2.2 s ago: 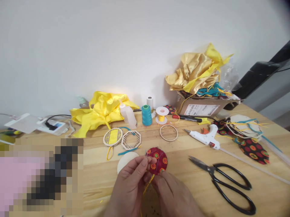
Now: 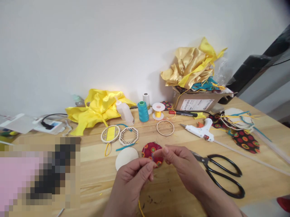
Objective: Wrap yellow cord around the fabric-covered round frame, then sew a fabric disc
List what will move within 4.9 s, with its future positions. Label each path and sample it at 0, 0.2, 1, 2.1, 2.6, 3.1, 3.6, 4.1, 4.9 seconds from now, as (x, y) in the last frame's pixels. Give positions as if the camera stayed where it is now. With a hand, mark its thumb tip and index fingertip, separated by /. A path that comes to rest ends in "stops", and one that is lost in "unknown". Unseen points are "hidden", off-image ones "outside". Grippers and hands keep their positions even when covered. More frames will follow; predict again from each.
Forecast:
red patterned fabric disc with yellow cord: (152, 154) (152, 154) (152, 154) (152, 154) (152, 154) (152, 154) (152, 154) (150, 138) (146, 141)
needle with teal thread: (153, 157) (155, 160) (163, 155) (149, 174) (147, 181) (146, 177) (151, 163) (153, 149) (146, 163)
left hand: (153, 163)/(155, 173) (155, 164)/(156, 175) (143, 158)/(153, 157) (147, 160)/(149, 165) (136, 150)/(139, 153) (142, 155)/(145, 160) (152, 163)/(154, 172) (148, 160)/(150, 168) (140, 155)/(145, 157)
right hand: (160, 147)/(153, 157) (156, 159)/(152, 159) (188, 146)/(192, 153) outside unknown

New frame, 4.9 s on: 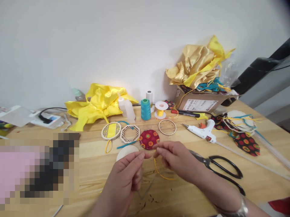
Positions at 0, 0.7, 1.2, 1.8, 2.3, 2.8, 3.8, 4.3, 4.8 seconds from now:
red patterned fabric disc with yellow cord: (149, 139) (159, 132) (158, 132) (154, 145) stops
large black scissors: (215, 167) (215, 167) (215, 167) (215, 167) (215, 167) (215, 167) (215, 168) (233, 165) (180, 196)
needle with teal thread: (150, 163) (159, 182) (124, 179) (123, 190) (150, 166) (153, 161) (142, 185) (141, 186) (138, 187)
left hand: (144, 154)/(149, 156) (148, 167)/(153, 173) (121, 161)/(126, 169) (110, 153)/(109, 170) (153, 165)/(150, 185) (152, 161)/(156, 165) (147, 157)/(148, 158) (147, 157)/(147, 159) (143, 156)/(146, 160)
right hand: (156, 149)/(155, 159) (170, 124)/(166, 124) (155, 142)/(160, 119) (151, 150)/(157, 130) (148, 167)/(143, 161) (155, 157)/(155, 162) (224, 174)/(216, 162) (225, 170)/(226, 164) (189, 193)/outside

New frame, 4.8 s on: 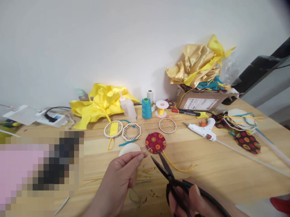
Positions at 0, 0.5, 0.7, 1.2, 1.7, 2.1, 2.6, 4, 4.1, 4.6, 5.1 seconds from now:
large black scissors: (179, 189) (178, 180) (178, 180) (178, 180) (184, 189) (215, 160) (224, 156) stops
needle with teal thread: (140, 181) (144, 177) (144, 178) (144, 178) (142, 179) (140, 179) (143, 180) (148, 144) stops
left hand: (144, 153)/(147, 156) (148, 159)/(150, 161) (149, 158)/(151, 162) (149, 159)/(151, 161) (144, 154)/(146, 157) (139, 151)/(142, 153) (142, 153)/(146, 155) (146, 145)/(150, 146) (146, 145)/(150, 148) (147, 145)/(152, 145) (149, 146)/(153, 145)
right hand: (188, 186)/(171, 211) (180, 176)/(169, 195) (181, 176)/(170, 195) (180, 178)/(173, 196) (173, 201)/(182, 209) (213, 165)/(214, 164) (189, 159)/(183, 161) (152, 140)/(152, 147) (153, 140)/(152, 147) (151, 145)/(150, 150) (150, 145)/(152, 149)

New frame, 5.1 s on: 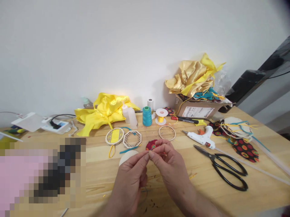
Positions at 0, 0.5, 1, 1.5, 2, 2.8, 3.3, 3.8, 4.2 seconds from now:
needle with teal thread: (149, 152) (149, 153) (151, 155) (153, 155) (153, 157) (146, 134) (152, 60) (159, 131) (147, 169)
left hand: (150, 153)/(154, 152) (148, 154)/(149, 161) (149, 155)/(153, 156) (151, 156)/(156, 162) (151, 157)/(149, 137) (140, 142)/(136, 127) (148, 151)/(148, 147) (169, 180)/(180, 190) (151, 170)/(169, 181)
right hand: (151, 153)/(152, 155) (150, 152)/(149, 146) (152, 153)/(150, 152) (156, 150)/(155, 154) (156, 147)/(156, 153) (159, 106)/(160, 111) outside (152, 32)/(142, 54) (157, 163)/(152, 172)

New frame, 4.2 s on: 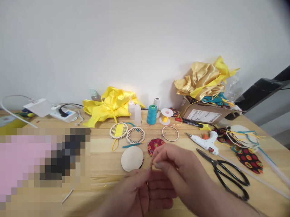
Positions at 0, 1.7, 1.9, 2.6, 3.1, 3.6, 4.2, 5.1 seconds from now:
needle with teal thread: (152, 165) (149, 182) (160, 169) (156, 162) (149, 138) (151, 131) (156, 159) (159, 163)
left hand: (155, 167)/(172, 180) (152, 149)/(153, 151) (153, 151)/(155, 155) (154, 150)/(154, 160) (150, 149)/(153, 154) (151, 150)/(155, 155) (150, 151)/(154, 154) (160, 166)/(168, 167)

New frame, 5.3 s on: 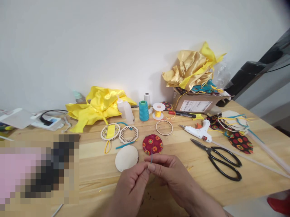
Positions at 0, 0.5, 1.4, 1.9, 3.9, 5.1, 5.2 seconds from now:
large black scissors: (216, 156) (216, 156) (216, 156) (216, 156) (175, 186) stops
needle with teal thread: (151, 159) (153, 167) (150, 168) (152, 166) (149, 174) (150, 173) (150, 172)
left hand: (151, 168)/(161, 172) (152, 170)/(155, 180) (143, 160)/(149, 149) (154, 161)/(158, 159) (143, 155)/(146, 157) (148, 162)/(152, 166) (145, 158)/(149, 162)
right hand: (147, 166)/(144, 162) (153, 158)/(154, 162) (153, 162)/(152, 166) (153, 161)/(151, 164) (181, 212)/(174, 204) (167, 200)/(171, 205) (174, 205)/(180, 206)

